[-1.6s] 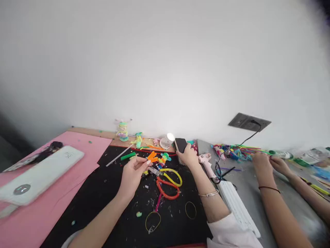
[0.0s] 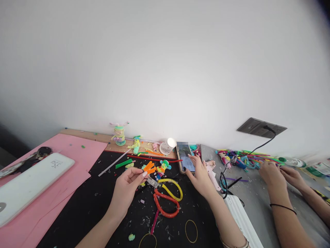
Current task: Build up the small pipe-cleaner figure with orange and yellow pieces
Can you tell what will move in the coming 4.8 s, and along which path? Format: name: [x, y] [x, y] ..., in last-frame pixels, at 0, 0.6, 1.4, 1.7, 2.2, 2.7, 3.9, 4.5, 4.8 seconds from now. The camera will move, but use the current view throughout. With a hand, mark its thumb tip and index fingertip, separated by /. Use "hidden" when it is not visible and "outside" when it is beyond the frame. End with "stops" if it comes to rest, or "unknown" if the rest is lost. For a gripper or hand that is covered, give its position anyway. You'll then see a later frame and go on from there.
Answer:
orange pipe-cleaner piece: [150, 168] [150, 169] [149, 168] [149, 168] [153, 172] [161, 181] [160, 190] stops
left hand: [147, 172]/[143, 173] [147, 173]/[144, 174] [146, 173]/[143, 174] [147, 173]/[144, 173] [149, 175]/[146, 177] [157, 183]/[154, 183] [154, 181]/[155, 179] [157, 188]/[157, 186] [157, 187]/[157, 187]
right hand: [189, 169]/[188, 157] [187, 169]/[188, 158] [189, 169]/[191, 157] [192, 173]/[193, 160] [194, 172]/[192, 162] [164, 187]/[163, 185] [163, 194]/[164, 194] [162, 196]/[162, 194] [164, 193]/[163, 191]

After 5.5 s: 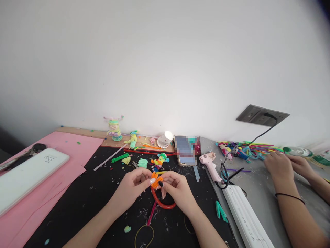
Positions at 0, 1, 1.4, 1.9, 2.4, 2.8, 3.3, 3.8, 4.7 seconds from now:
left hand: [153, 178]/[153, 179] [154, 179]/[154, 181] [154, 180]/[153, 182] [155, 182]/[153, 184] [154, 180]/[153, 182] [153, 179]/[154, 183] [153, 183]/[153, 187] [153, 183]/[152, 190] [153, 184]/[152, 191]

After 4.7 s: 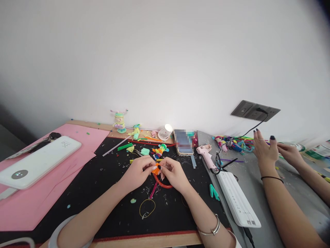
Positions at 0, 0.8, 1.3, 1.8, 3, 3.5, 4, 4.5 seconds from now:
orange pipe-cleaner piece: [156, 169] [156, 168] [157, 164] [159, 163] [158, 166] [157, 166] [158, 166] [159, 158]
left hand: [154, 166]/[154, 172] [154, 165]/[155, 171] [155, 161]/[155, 162] [155, 160]/[157, 160] [154, 162]/[157, 165] [153, 161]/[155, 165] [154, 160]/[155, 160] [157, 162]/[158, 164]
right hand: [161, 168]/[160, 168] [160, 166]/[160, 167] [162, 162]/[161, 161] [164, 162]/[162, 162] [165, 163]/[160, 164] [163, 165]/[161, 163] [165, 162]/[165, 163] [165, 160]/[165, 162]

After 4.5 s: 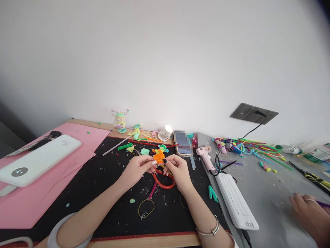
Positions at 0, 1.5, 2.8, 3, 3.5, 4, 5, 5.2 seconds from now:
orange pipe-cleaner piece: [159, 158] [149, 149] stops
pink hot glue gun: [205, 154] [204, 152] [171, 157] stops
left hand: [157, 162]/[158, 164] [148, 152]/[147, 153] [148, 153]/[147, 154] [149, 153]/[147, 154] [148, 153]/[147, 154] [148, 153]/[147, 154] stops
right hand: [165, 160]/[165, 162] [203, 160]/[210, 157] [167, 164]/[164, 158] [167, 164]/[164, 159] [168, 163]/[164, 155] [169, 163]/[165, 159] stops

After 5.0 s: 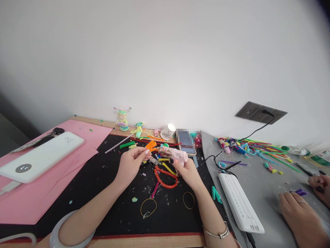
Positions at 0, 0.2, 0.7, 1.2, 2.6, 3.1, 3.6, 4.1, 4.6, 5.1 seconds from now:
orange pipe-cleaner piece: [151, 146] [151, 146] [150, 144] [156, 149] [161, 160] [161, 161] [162, 164] [162, 165] stops
pink hot glue gun: [176, 155] [176, 155] [203, 147] [205, 151] [328, 203] stops
left hand: [150, 150]/[148, 151] [149, 150]/[148, 150] [148, 150]/[147, 149] [154, 153]/[153, 153] [162, 161]/[161, 166] [161, 163]/[158, 171] [162, 166]/[159, 172] [163, 168]/[159, 174] stops
right hand: [173, 161]/[170, 157] [173, 161]/[170, 157] [199, 151]/[199, 149] [205, 156]/[207, 148] [166, 163]/[164, 169] [166, 163]/[164, 170] [166, 166]/[163, 172] [166, 167]/[164, 174] stops

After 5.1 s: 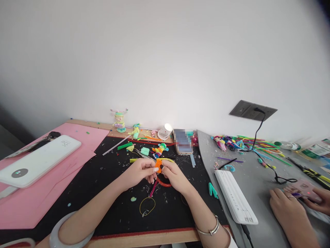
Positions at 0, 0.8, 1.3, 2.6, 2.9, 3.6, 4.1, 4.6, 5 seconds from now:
orange pipe-cleaner piece: [159, 166] [157, 168] [156, 168] [153, 160] [154, 161] [152, 158] [157, 164] [157, 166] [156, 167]
left hand: [161, 169]/[156, 175] [157, 163]/[155, 171] [157, 162]/[151, 172] [152, 156]/[148, 165] [153, 157]/[148, 166] [150, 154]/[146, 164] [155, 160]/[154, 167] stops
right hand: [162, 167]/[161, 174] [161, 168]/[161, 176] [161, 168]/[161, 174] [163, 164]/[161, 166] [161, 173]/[162, 174] [163, 170]/[166, 172] [162, 163]/[163, 173] stops

